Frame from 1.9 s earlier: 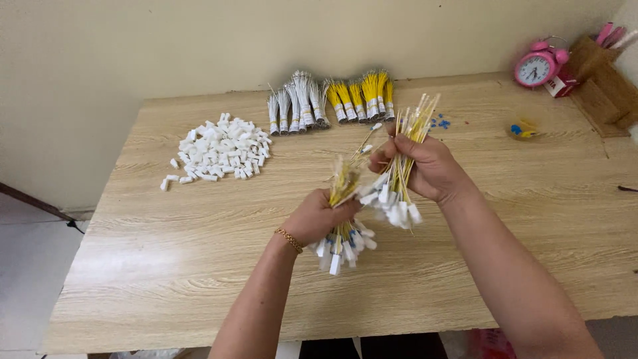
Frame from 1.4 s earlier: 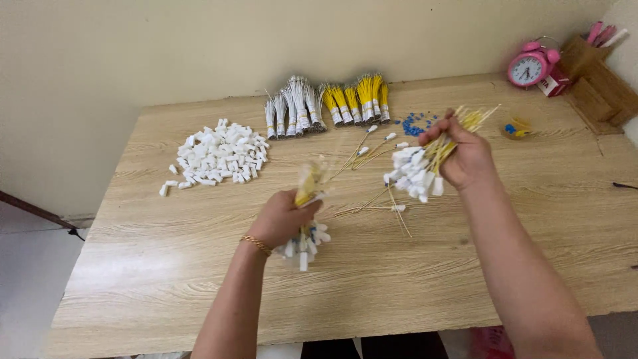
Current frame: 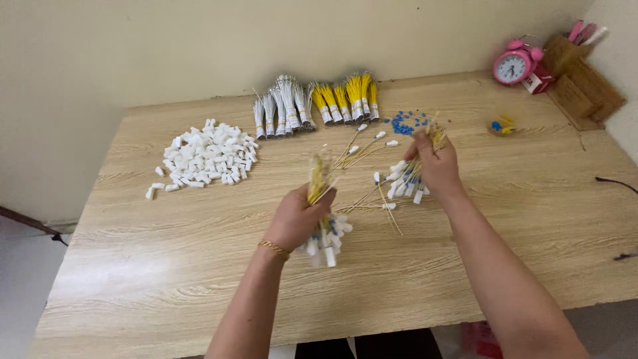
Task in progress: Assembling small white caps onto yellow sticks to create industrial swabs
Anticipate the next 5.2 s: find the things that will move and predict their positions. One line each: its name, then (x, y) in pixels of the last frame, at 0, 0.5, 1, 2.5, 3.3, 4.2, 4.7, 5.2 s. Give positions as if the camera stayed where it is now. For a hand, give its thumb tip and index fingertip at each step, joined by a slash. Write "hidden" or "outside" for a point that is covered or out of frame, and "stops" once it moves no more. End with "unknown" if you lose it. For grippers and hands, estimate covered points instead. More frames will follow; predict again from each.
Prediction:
large bunch of white-capped yellow sticks: (322, 212) (349, 210) (313, 200) (268, 215) (267, 215) (279, 211) (303, 211) (325, 215)
smaller bunch of white-capped yellow sticks: (417, 166) (366, 203) hidden hidden hidden hidden hidden hidden
single white-capped yellow stick: (388, 204) (388, 204) (388, 204) hidden hidden (474, 183) (463, 166) (463, 166)
single white-capped yellow stick: (367, 206) (367, 206) (367, 206) (367, 206) (367, 206) (367, 206) (374, 151) hidden
single white-capped yellow stick: (367, 193) (367, 193) (367, 193) hidden (388, 168) (416, 180) (387, 168) hidden
left hand: (336, 200)/(330, 206) (360, 203)/(357, 187) (306, 171)/(324, 172) (259, 194)/(260, 193) (259, 194)/(261, 193) (267, 191)/(272, 192) (299, 187)/(305, 184) (326, 197)/(329, 191)
right hand: (420, 129)/(409, 151) (350, 161)/(342, 169) (402, 128)/(388, 121) (379, 184)/(379, 191) (391, 168)/(391, 173) (471, 172)/(476, 168) (386, 164)/(392, 166) (352, 170)/(349, 172)

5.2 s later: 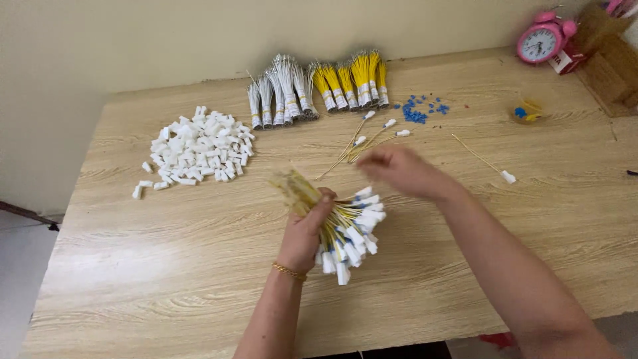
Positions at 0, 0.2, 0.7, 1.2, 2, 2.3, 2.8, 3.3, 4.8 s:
large bunch of white-capped yellow sticks: (331, 219) (316, 216) (323, 220) (327, 231) (293, 212) (296, 213) (324, 229) (304, 226) (339, 214)
single white-capped yellow stick: (484, 161) (484, 161) (484, 161) (484, 161) (484, 161) (484, 161) (484, 161) (487, 153) (346, 157)
single white-capped yellow stick: (358, 132) (358, 132) (358, 132) (358, 132) (347, 124) hidden hidden hidden hidden
single white-capped yellow stick: (341, 159) (341, 159) (341, 159) (341, 159) (350, 147) hidden hidden hidden hidden
single white-capped yellow stick: (372, 140) (372, 140) (396, 151) (342, 208) hidden hidden hidden hidden hidden
single white-capped yellow stick: (384, 141) (384, 141) (398, 159) (347, 212) hidden hidden hidden hidden hidden
left hand: (332, 200)/(335, 193) (310, 193)/(316, 190) (315, 196)/(322, 189) (325, 209)/(329, 201) (279, 191)/(285, 191) (281, 187)/(290, 187) (329, 201)/(325, 185) (290, 193)/(304, 198) (362, 191)/(358, 179)
right hand: (361, 168)/(357, 169) (389, 143)/(381, 126) (397, 154)/(393, 155) (344, 199)/(342, 199) (360, 129)/(363, 119) (372, 131)/(379, 133) (342, 204)/(344, 198) (482, 151)/(481, 140) (365, 198)/(349, 184)

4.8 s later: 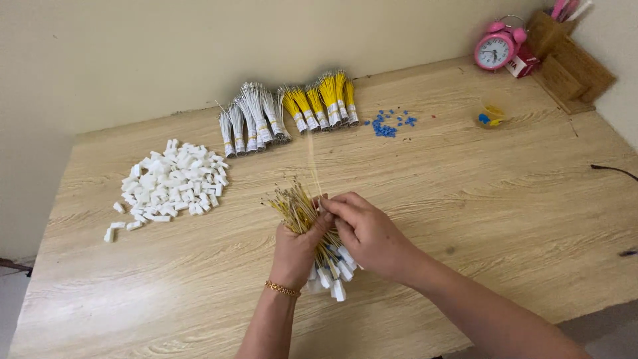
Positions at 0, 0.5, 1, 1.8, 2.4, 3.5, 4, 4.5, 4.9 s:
large bunch of white-capped yellow sticks: (314, 237) (301, 226) (303, 228) (313, 232) (308, 256) (314, 263) (317, 261) stops
single white-capped yellow stick: (317, 179) (304, 165) (306, 167) (312, 170) (323, 181) (336, 183) (337, 182) (329, 190) (327, 190)
tiny blue plastic insert: hidden hidden hidden (385, 132) (334, 214) (332, 221) (333, 218) (326, 225) (322, 227)
left hand: (335, 212)/(331, 200) (309, 199)/(313, 217) (307, 202)/(309, 203) (317, 205)/(321, 200) (324, 229)/(324, 229) (328, 234)/(329, 234) (334, 235)/(333, 234) (333, 236)/(331, 235) (327, 234)/(327, 236)
right hand: (337, 220)/(320, 207) (379, 118)/(361, 121) (384, 137)/(379, 135) (388, 134)/(384, 132) (335, 218)/(331, 207) (337, 222)/(331, 213) (337, 217)/(332, 209) (333, 225)/(325, 218) (331, 227)/(323, 223)

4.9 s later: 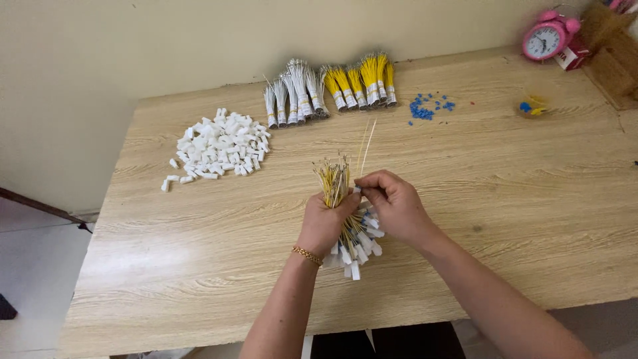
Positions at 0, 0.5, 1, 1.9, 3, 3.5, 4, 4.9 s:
large bunch of white-capped yellow sticks: (345, 217) (343, 216) (346, 214) (339, 206) (315, 198) (322, 189) (312, 187) (350, 232)
single white-capped yellow stick: (363, 158) (365, 154) (373, 149) hidden hidden hidden hidden hidden
left hand: (360, 197)/(360, 199) (359, 196)/(359, 202) (359, 196)/(359, 201) (360, 185)/(360, 181) (314, 176)/(314, 186) (319, 161)/(325, 173) (296, 157)/(303, 165) (367, 204)/(373, 197)
right hand: (365, 190)/(358, 185) (362, 196)/(358, 186) (371, 195)/(358, 185) (356, 193)/(354, 194) (544, 97)/(567, 96) (539, 107)/(552, 103) (546, 77)/(566, 84) (365, 209)/(363, 206)

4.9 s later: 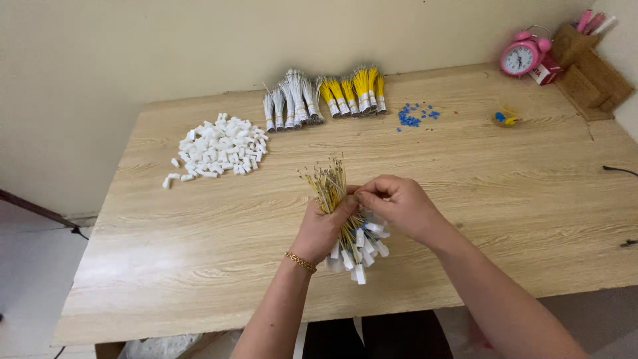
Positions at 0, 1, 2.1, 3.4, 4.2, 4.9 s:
large bunch of white-capped yellow sticks: (346, 219) (339, 230) (314, 213) (332, 215) (303, 181) (290, 125)
left hand: (362, 193)/(367, 188) (347, 209)/(351, 214) (340, 214)/(341, 195) (344, 217)/(343, 198) (295, 148)/(303, 163) (291, 105)/(293, 112)
right hand: (360, 199)/(358, 197) (372, 185)/(371, 186) (370, 209)/(341, 198) (387, 167)/(368, 158) (366, 180)/(371, 142) (351, 105)/(343, 107)

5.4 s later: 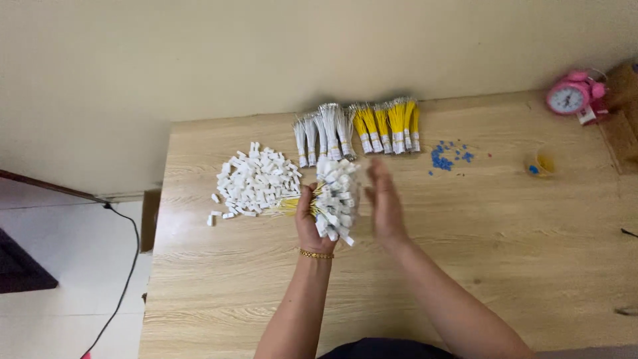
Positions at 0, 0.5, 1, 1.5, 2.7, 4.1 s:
large bunch of white-capped yellow sticks: (326, 202) (337, 204) (372, 237) (371, 259) (355, 244) (350, 248)
thin rubber band: hidden hidden (403, 202) (416, 205) (371, 216) hidden
left hand: (306, 188)/(314, 184) (332, 183)/(335, 187) (388, 214)/(387, 202) (393, 255)/(386, 261) (368, 256)/(362, 241) (365, 237)/(371, 237)
right hand: (388, 170)/(374, 155) (419, 174)/(419, 164) (383, 232)/(389, 169) (392, 266)/(390, 173) (378, 212)/(372, 205) (387, 201)/(348, 188)

